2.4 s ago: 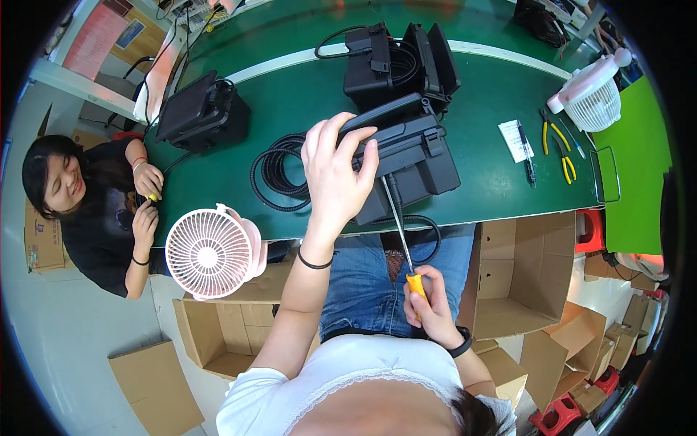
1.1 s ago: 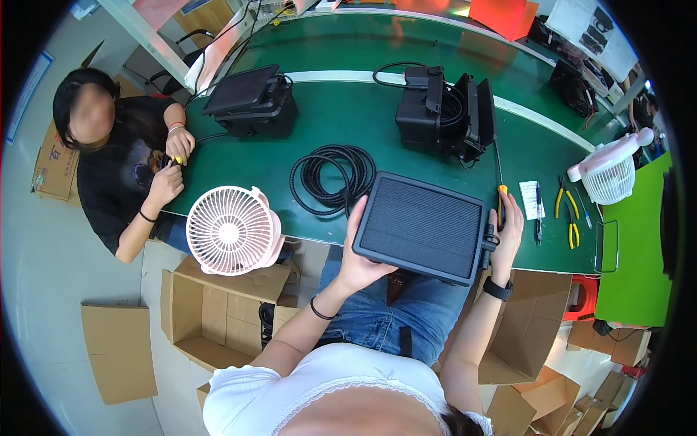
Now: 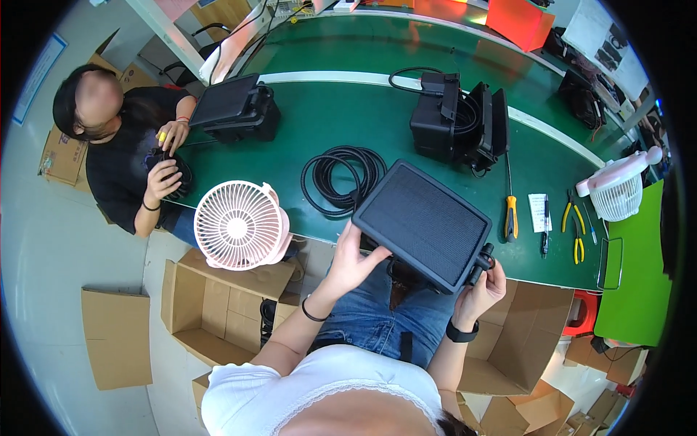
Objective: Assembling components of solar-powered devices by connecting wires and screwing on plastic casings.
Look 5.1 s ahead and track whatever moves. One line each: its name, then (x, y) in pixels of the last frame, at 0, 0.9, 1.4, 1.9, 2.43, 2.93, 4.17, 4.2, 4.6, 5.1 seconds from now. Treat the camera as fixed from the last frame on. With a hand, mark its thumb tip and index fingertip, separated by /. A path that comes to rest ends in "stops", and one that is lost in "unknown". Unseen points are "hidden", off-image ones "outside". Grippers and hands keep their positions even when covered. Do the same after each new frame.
black solar panel box: (423, 229) (444, 227) (458, 228) (399, 192) (339, 133) (274, 93) stops
black solar panel box: (455, 122) (455, 122) (455, 122) (455, 122) (455, 122) (455, 122) (450, 160) (446, 165) (444, 176) (456, 178)
coiled black cable: (343, 181) (343, 181) (327, 173) (400, 134) (338, 84) (314, 62) stops
coiled black cable: (468, 116) (468, 116) (468, 116) (468, 116) (468, 116) (468, 116) (447, 151) (443, 155) (440, 175) (445, 191)
red wire with white connector: hidden hidden hidden hidden hidden hidden (396, 140) (391, 150) (400, 167) (398, 173)
left hand: (392, 248)/(374, 208) (355, 214)/(343, 170) (340, 229)/(307, 224) (392, 193)/(400, 158) (375, 159)/(362, 109) (343, 121)/(345, 97) (363, 122)/(367, 115) (362, 120)/(363, 113) (403, 152)/(400, 124) (410, 191)/(408, 119)
right hand: (480, 267)/(492, 256) (451, 286)/(501, 246) (468, 295)/(515, 253) (383, 229)/(448, 192) (367, 187)/(383, 145) (448, 175)/(457, 153) (498, 176)/(486, 179) (496, 178)/(484, 176) (486, 210)/(494, 161) (486, 206)/(505, 163)

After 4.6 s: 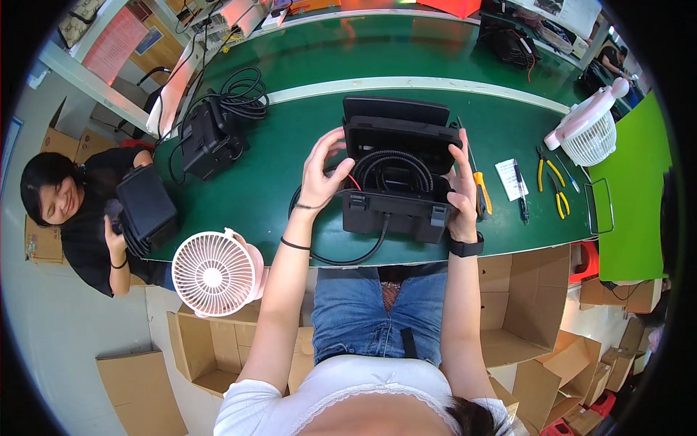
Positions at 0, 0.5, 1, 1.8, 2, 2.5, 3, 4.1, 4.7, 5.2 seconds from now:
black solar panel box: (399, 174) (410, 174) (412, 180) (411, 194) (410, 193) (417, 195) (421, 195) (416, 197) (414, 198) (409, 196)
coiled black cable: (394, 174) (403, 189) (404, 199) (274, 155) (308, 185) stops
red wire with white connector: (351, 179) (349, 186) (349, 191) (349, 191) (349, 191) (359, 196) (408, 206) (415, 234) stops
left hand: (353, 160)/(344, 132) (369, 198)/(349, 126) (379, 214)/(379, 152) (255, 158)/(243, 146) (285, 193)/(270, 173) (360, 209)/(351, 173) (376, 232)/(401, 218) (363, 260)/(358, 242) (397, 255)/(401, 209) (392, 253)/(407, 224)
right hand: (451, 197)/(449, 144) (450, 192)/(460, 142) (466, 200)/(474, 158) (466, 207)/(472, 170) (466, 207)/(470, 169) (470, 218)/(468, 188) (470, 217)/(461, 196) (470, 212)/(455, 202) (468, 208)/(457, 196) (468, 181)/(474, 160)

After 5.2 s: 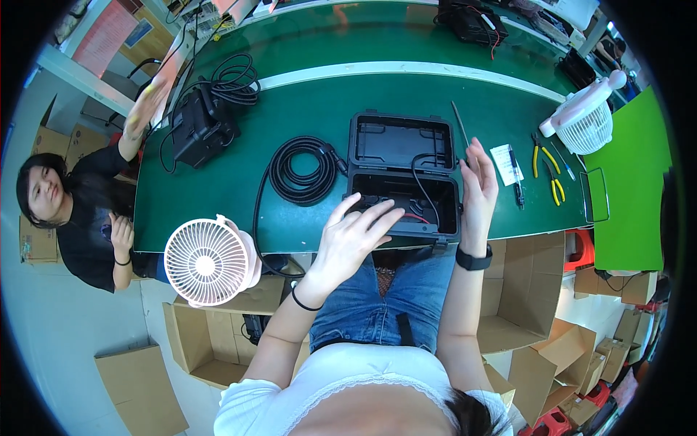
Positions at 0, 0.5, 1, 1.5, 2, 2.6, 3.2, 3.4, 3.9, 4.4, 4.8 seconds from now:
black solar panel box: (403, 178) (403, 178) (377, 161) (378, 170) (375, 164) stops
left hand: (387, 237)/(401, 206) (399, 243)/(404, 215) (384, 192)/(373, 167) (358, 185)/(322, 178) (351, 189)/(334, 167) (349, 176)/(336, 172) (350, 176)/(318, 140) (345, 175)/(316, 137) (340, 162)/(313, 126) (342, 164)/(308, 125) (346, 173)/(315, 131)
right hand: (462, 165)/(469, 143) (448, 139)/(450, 109) (421, 168)/(434, 134) (416, 181)/(431, 153) (410, 181)/(431, 147) (405, 186)/(437, 170) (402, 187)/(429, 168) (415, 184)/(429, 172) (427, 155)/(440, 129) (427, 156)/(436, 132) (419, 164)/(434, 133)

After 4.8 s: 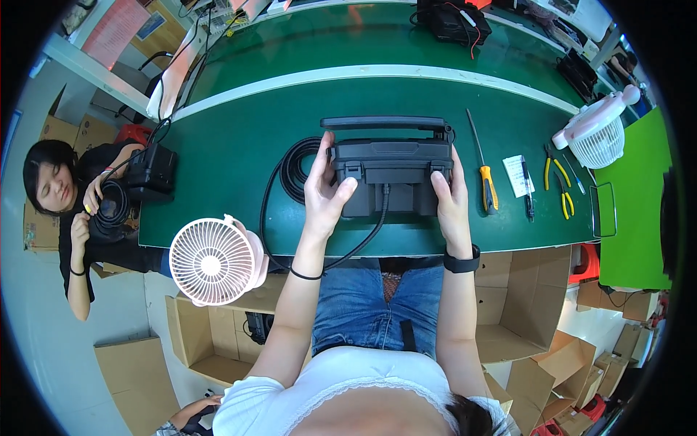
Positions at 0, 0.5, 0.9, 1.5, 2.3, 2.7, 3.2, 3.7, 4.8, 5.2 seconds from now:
black solar panel box: (390, 169) (391, 166) (390, 163) (390, 159) (381, 140) (366, 116) (365, 118) (365, 118) hidden hidden
yellow-handled long screwdriver: (485, 169) (485, 169) (485, 169) (485, 169) (503, 179) (436, 198) (415, 192) (410, 195) (393, 196) (391, 197)
left hand: (359, 178)/(328, 133) (357, 176)/(325, 136) (375, 183)/(353, 141) (411, 171)/(416, 137) (389, 149)/(375, 116) (358, 103)/(351, 91) (354, 104)/(351, 92) (350, 106)/(351, 93) unknown
right hand: (432, 172)/(448, 142) (434, 167)/(447, 139) (435, 163)/(446, 138) (446, 160)/(446, 142) (500, 210)/(513, 200) (448, 232)/(455, 213) (428, 223)/(432, 204) (420, 224)/(422, 195) (406, 235)/(403, 201) (402, 236)/(396, 204)

